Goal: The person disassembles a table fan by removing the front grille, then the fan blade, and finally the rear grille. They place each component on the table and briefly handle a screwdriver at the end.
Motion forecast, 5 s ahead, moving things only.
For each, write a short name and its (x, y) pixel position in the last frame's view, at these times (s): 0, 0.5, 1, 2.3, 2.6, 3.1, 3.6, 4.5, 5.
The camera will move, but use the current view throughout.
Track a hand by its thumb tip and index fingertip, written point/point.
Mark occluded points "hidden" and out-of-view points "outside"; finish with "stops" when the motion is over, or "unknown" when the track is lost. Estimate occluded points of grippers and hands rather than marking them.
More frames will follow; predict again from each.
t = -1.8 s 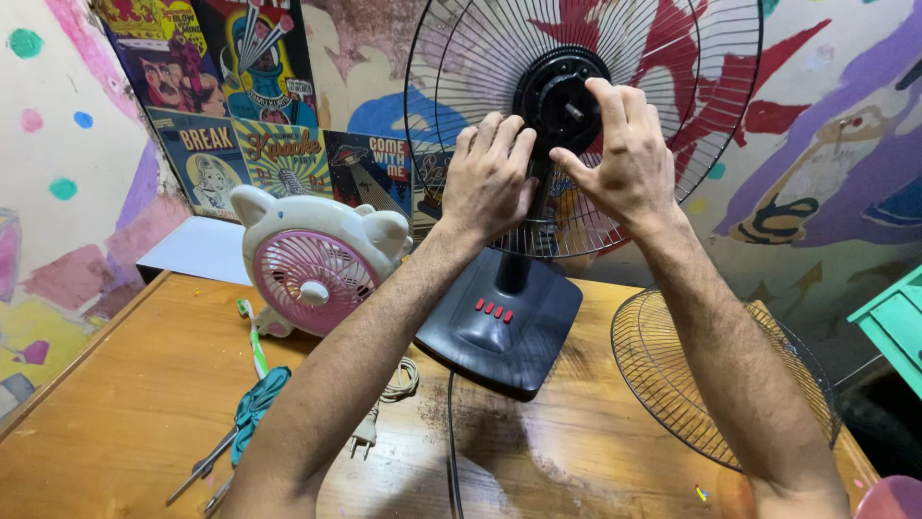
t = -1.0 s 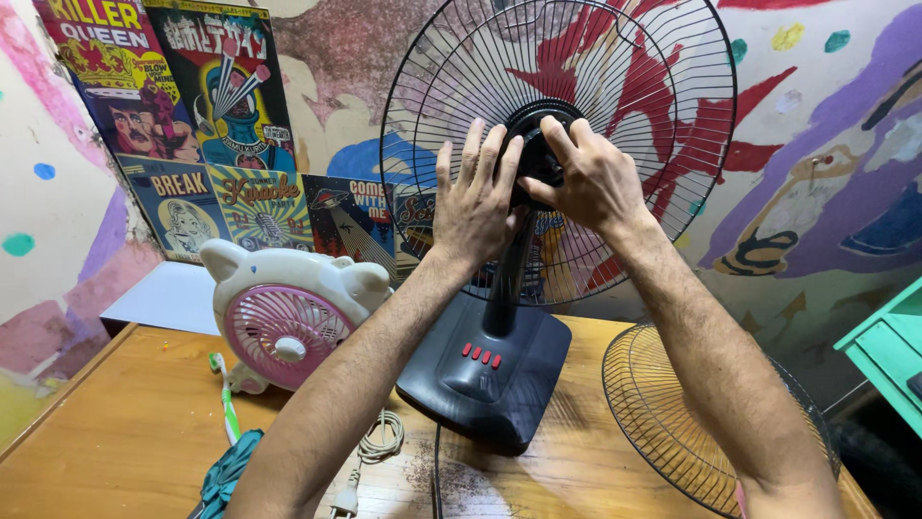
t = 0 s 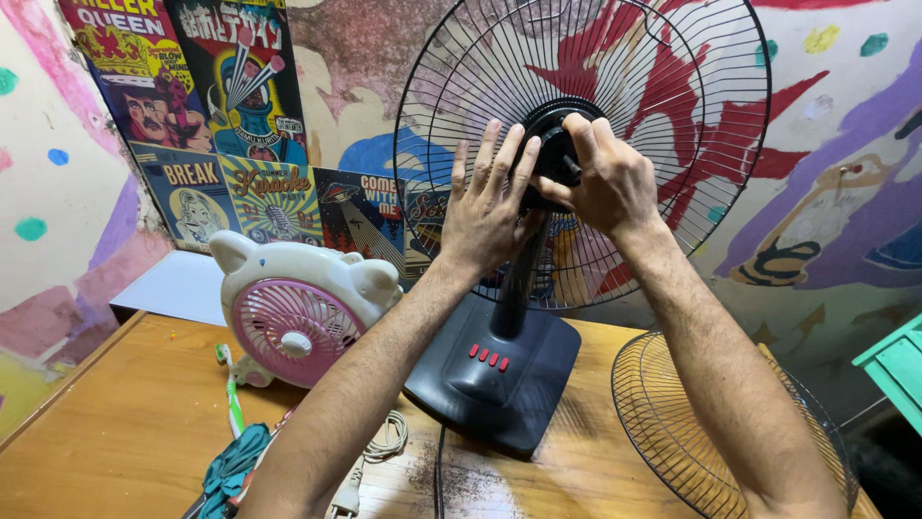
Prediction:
left hand: (548, 209)/(533, 143) (550, 233)/(529, 147) (549, 236)/(531, 154) (528, 197)/(538, 120) (538, 189)/(572, 112) (543, 184)/(560, 122) (547, 180)/(549, 135) (538, 179)/(531, 152) (542, 187)/(530, 159)
right hand: (534, 181)/(570, 121) (536, 188)/(560, 131) (541, 192)/(552, 135) (552, 196)/(559, 123) (560, 195)/(586, 128) (554, 191)/(582, 118) (551, 197)/(574, 124) (539, 179)/(549, 121) (548, 183)/(565, 117)

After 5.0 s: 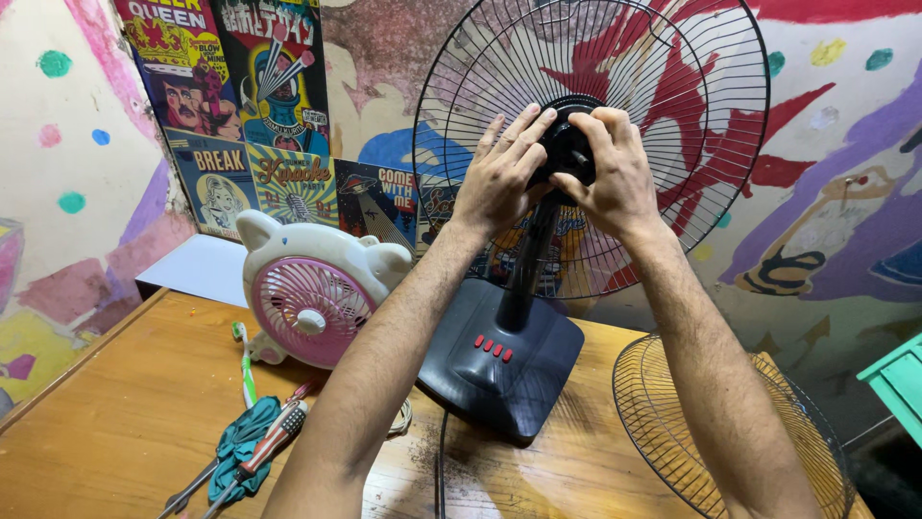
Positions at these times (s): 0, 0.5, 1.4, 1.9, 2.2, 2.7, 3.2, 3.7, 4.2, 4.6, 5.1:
black plastic locking ring: (571, 151) (574, 152) (570, 152) (562, 155) (567, 156) (584, 164) (582, 160) (580, 156) (580, 154) stops
left hand: (551, 185)/(541, 158) (549, 185)/(543, 151) (552, 184)/(552, 122) (537, 182)/(551, 119) (548, 176)/(558, 117) (558, 186)/(565, 129) (562, 188)/(558, 138) (563, 187)/(549, 173) (556, 188)/(548, 178) (569, 194)/(565, 167) (562, 194)/(561, 160)
right hand: (557, 182)/(576, 119) (564, 187)/(560, 121) (567, 183)/(546, 139) (554, 174)/(549, 172) (564, 171)/(554, 171) (576, 194)/(602, 131) (579, 191)/(596, 136) (588, 190)/(598, 147) (580, 197)/(599, 165) (587, 191)/(613, 160) (578, 187)/(613, 136)

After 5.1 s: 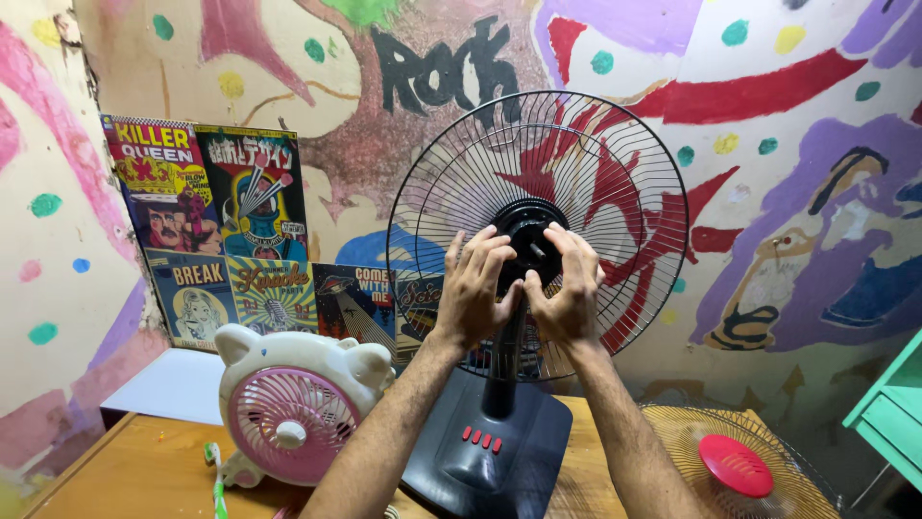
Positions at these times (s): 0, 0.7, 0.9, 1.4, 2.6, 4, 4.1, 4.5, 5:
black plastic locking ring: (532, 247) (529, 252) (528, 254) (527, 255) (523, 252) (522, 255) (523, 254) (522, 255) (512, 257)
left hand: (517, 283)/(511, 256) (517, 282)/(511, 258) (517, 286)/(510, 256) (517, 284)/(510, 243) (505, 280)/(496, 257) (498, 279)/(494, 250) (498, 278)/(495, 256) (494, 291)/(496, 271) (482, 276)/(492, 240)
right hand: (530, 276)/(551, 233) (517, 275)/(542, 236) (516, 277)/(541, 240) (513, 276)/(540, 240) (511, 276)/(539, 229) (505, 282)/(533, 222) (503, 282)/(532, 223) (511, 277)/(520, 230) (522, 272)/(498, 254)

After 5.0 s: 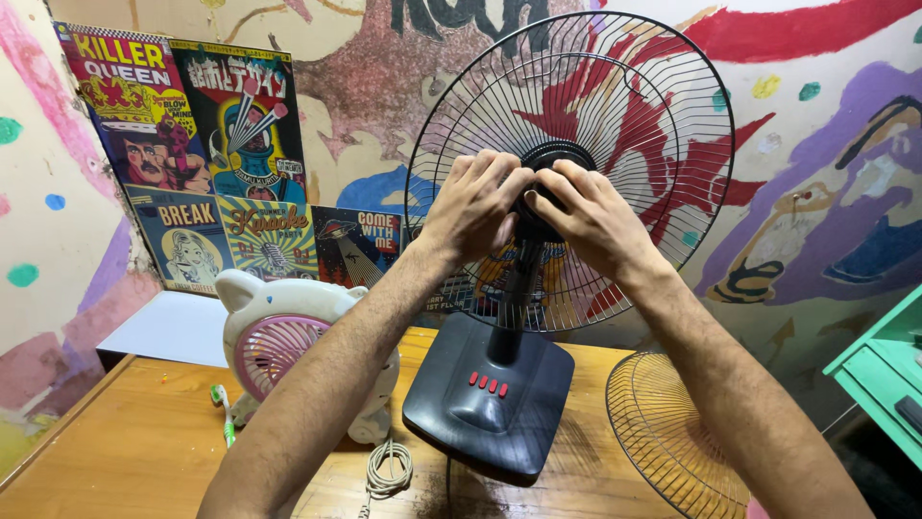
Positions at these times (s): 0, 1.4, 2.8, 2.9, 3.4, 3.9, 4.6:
black plastic locking ring: (547, 196) (571, 196) (554, 194) stops
left hand: (511, 217)/(528, 175) (567, 220)/(563, 158) (517, 249)/(520, 210) (509, 251)/(515, 217) (501, 252)/(511, 219) stops
right hand: (555, 214)/(531, 192) (579, 222)/(593, 174) (548, 216)/(537, 194) (549, 218)/(538, 200) (541, 235)/(533, 209) (562, 223)/(545, 172) (536, 231)/(543, 167)

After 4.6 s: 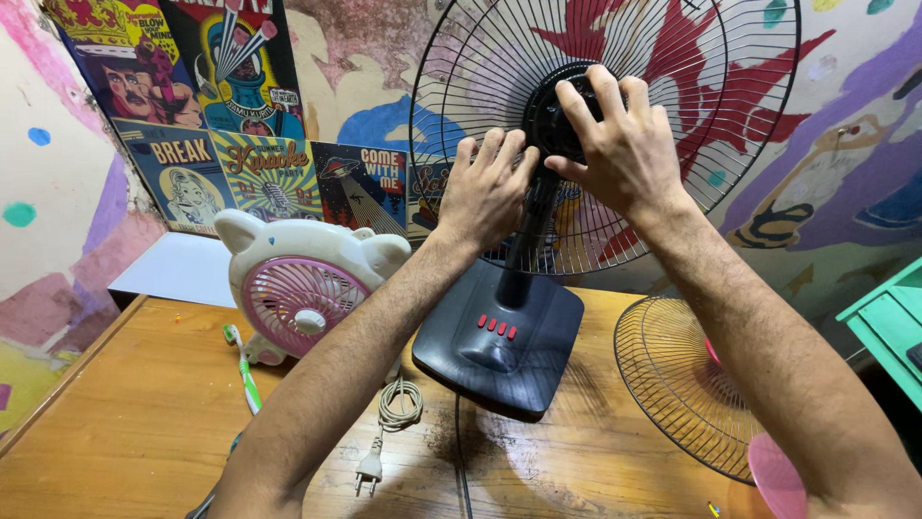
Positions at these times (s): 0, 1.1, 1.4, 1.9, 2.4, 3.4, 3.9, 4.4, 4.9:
black plastic locking ring: (576, 123) (572, 124) (575, 121) (573, 121) (576, 123) (606, 152) (619, 263) (599, 373) (579, 434)
left hand: (511, 188)/(525, 147) (515, 178)/(524, 146) (518, 184)/(527, 140) (522, 180)/(526, 140) (527, 160)/(534, 124) (555, 199)/(544, 142) (591, 281)/(585, 233) (577, 383)/(571, 341) (559, 441)/(561, 404)
right hand: (554, 166)/(567, 87) (555, 161)/(577, 82) (575, 160)/(565, 101) (587, 159)/(547, 134) (574, 157)/(585, 97) (601, 184)/(606, 125) (607, 286)/(611, 226) (588, 391)/(588, 340) (576, 450)/(569, 405)

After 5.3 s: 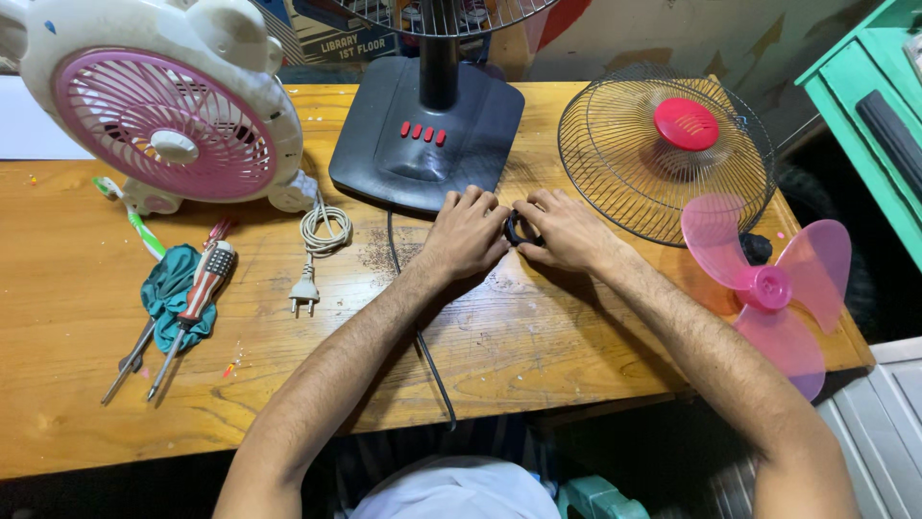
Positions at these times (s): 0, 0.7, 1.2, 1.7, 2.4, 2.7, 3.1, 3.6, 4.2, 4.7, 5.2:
black plastic locking ring: (521, 229) (548, 215) (553, 213) stops
black wire rear fan grille: (447, 12) (447, 12) (447, 12) (447, 12) outside outside outside outside outside outside outside
left hand: (504, 241)/(501, 212) (535, 235)/(534, 201) (524, 224)/(517, 191) (405, 14)/(370, 0) outside outside outside (415, 8)/outside (517, 21)/outside (586, 10)/outside (643, 118)/(618, 32)
right hand: (521, 250)/(516, 204) (546, 231)/(546, 193) (538, 227)/(545, 178) (554, 65)/outside outside outside outside (626, 42)/outside (687, 104)/(685, 37) (673, 116)/(660, 61) (632, 121)/(632, 101)

